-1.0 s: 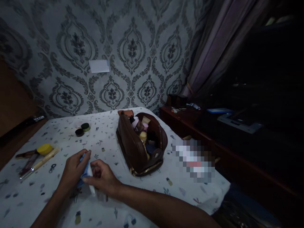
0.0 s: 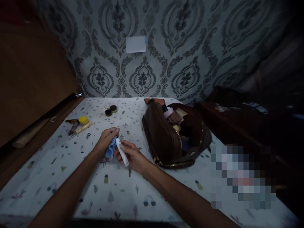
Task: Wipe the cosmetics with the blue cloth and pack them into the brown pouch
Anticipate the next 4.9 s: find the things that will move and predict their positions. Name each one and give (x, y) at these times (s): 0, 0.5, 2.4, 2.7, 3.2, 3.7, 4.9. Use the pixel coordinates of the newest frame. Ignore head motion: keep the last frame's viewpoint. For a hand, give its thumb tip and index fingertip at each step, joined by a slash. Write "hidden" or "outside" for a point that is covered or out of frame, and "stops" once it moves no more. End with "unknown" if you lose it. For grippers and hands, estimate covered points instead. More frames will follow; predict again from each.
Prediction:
blue cloth: (111, 148) (111, 151) (117, 144) (118, 145) (118, 144) (120, 137) (116, 139)
white tube with black cap: (122, 151) (121, 154) (127, 153) (128, 153) (127, 152) (129, 145) (124, 146)
left hand: (121, 129)/(116, 137) (120, 128)/(115, 139) (122, 135)/(122, 129) (124, 135)/(124, 134) (122, 132)/(122, 134) (126, 138)/(122, 131) (122, 131)/(121, 137)
right hand: (119, 145)/(117, 145) (117, 147)/(117, 147) (122, 140)/(121, 143) (123, 139)/(121, 145) (121, 141)/(122, 143) (126, 136)/(126, 141) (124, 138)/(123, 145)

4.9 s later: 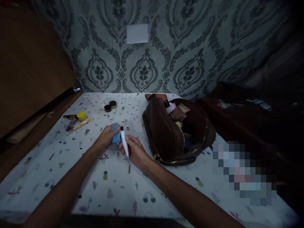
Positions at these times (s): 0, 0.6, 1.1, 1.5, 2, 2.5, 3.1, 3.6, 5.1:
white tube with black cap: (124, 142) (125, 146) (124, 145) (126, 145) (122, 150) (116, 151) (118, 151) (118, 150) (119, 127)
left hand: (122, 127)/(121, 133) (122, 127)/(120, 132) (120, 125)/(120, 132) (124, 131)/(123, 130) (124, 128)/(125, 130) (126, 131)/(128, 131) (127, 135)/(123, 137) (126, 141)/(124, 136) (123, 125)/(119, 133)
right hand: (124, 135)/(123, 142) (122, 137)/(124, 140) (122, 137)/(122, 141) (123, 135)/(123, 140) (121, 136)/(121, 139) (124, 134)/(123, 132) (125, 134)/(126, 134) (128, 130)/(130, 132) (123, 137)/(126, 138)

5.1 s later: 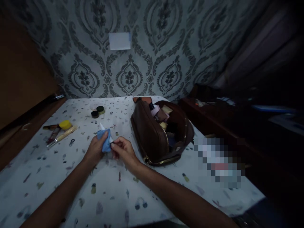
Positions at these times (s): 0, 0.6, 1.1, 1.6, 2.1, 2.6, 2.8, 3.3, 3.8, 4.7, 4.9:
blue cloth: (105, 141) (98, 139) (111, 147) (113, 150) (114, 151) (115, 152) (116, 152) (117, 153) (117, 155) stops
white tube with black cap: (106, 134) (112, 135) (147, 133) (188, 103) (178, 106) (179, 106) (177, 111) (171, 112) stops
left hand: (110, 131)/(107, 139) (101, 130)/(103, 131) (118, 136)/(115, 137) (120, 139)/(118, 140) (123, 139)/(120, 142) (123, 140)/(121, 142) (124, 141)/(121, 143) (125, 143)/(123, 146) (125, 145)/(124, 149) stops
right hand: (110, 143)/(115, 144) (116, 141)/(119, 140) (156, 126)/(148, 118) (204, 89)/(194, 83) (178, 99)/(172, 97) (178, 97)/(173, 97) (176, 102)/(171, 102) (171, 105)/(164, 104) (170, 103)/(169, 103) (173, 104)/(166, 103) (173, 105)/(166, 104)

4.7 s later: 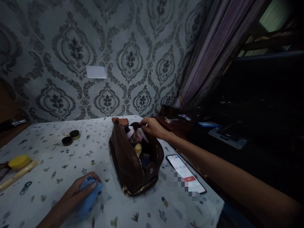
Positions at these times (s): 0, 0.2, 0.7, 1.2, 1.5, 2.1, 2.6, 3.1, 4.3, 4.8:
blue cloth: (89, 195) (89, 196) (88, 195) (91, 188) (128, 176) (124, 183) (127, 185) (127, 182) (131, 179) (130, 179)
white tube with black cap: (143, 134) (143, 134) (144, 134) (143, 134) (144, 133) (145, 134) (150, 127) (154, 141) (136, 148) (133, 149)
left hand: (97, 180)/(97, 184) (98, 180)/(97, 184) (98, 179)/(97, 181) (101, 172)/(97, 171) (120, 175)/(137, 161) (119, 179)/(133, 164) (121, 178)/(137, 163) (121, 179)/(136, 162) (125, 180)/(137, 162) (123, 178)/(139, 160)
right hand: (144, 126)/(139, 125) (144, 127)/(139, 126) (146, 128)/(142, 126) (141, 125)/(139, 122) (142, 125)/(139, 124) (144, 125)/(138, 127) (150, 117)/(146, 118) (155, 131)/(153, 132) (138, 142)/(137, 147) (138, 144)/(136, 146)

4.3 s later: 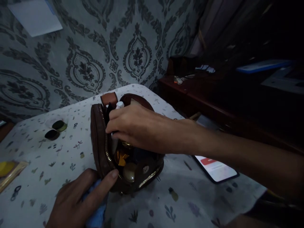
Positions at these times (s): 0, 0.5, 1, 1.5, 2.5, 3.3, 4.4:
blue cloth: (96, 209) (96, 209) (84, 199) (28, 177) (31, 189) (57, 208) (48, 206)
wooden-handled makeup brush: (12, 176) (12, 176) (12, 176) (12, 176) (46, 173) (64, 176) (67, 190)
left hand: (93, 203)/(112, 172) (93, 196)/(113, 170) (86, 191)/(86, 164) (21, 185)/(28, 167) (34, 190)/(34, 188) (64, 193)/(64, 175) (45, 194)/(53, 172)
right hand: (117, 131)/(116, 139) (121, 133)/(118, 136) (114, 142)/(126, 151) (85, 189)/(54, 198) outside (57, 222)/(64, 206) (60, 219)/(70, 205)

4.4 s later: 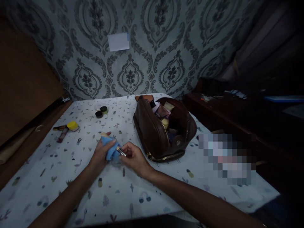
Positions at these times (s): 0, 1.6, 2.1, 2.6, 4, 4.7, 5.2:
blue cloth: (111, 149) (118, 158) (113, 155) (108, 152) (107, 151) (107, 150) (112, 150)
wooden-handled makeup brush: (115, 148) (123, 145) (126, 153) (119, 155) (121, 150) (120, 153) (122, 151)
left hand: (117, 138)/(110, 133) (123, 153)/(119, 139) unknown
right hand: (119, 157)/(122, 153) (125, 146)/(124, 144) (126, 141)/(125, 148) (120, 148)/(120, 160) (123, 154)/(125, 150) (120, 148)/(117, 150) (121, 147)/(120, 149)

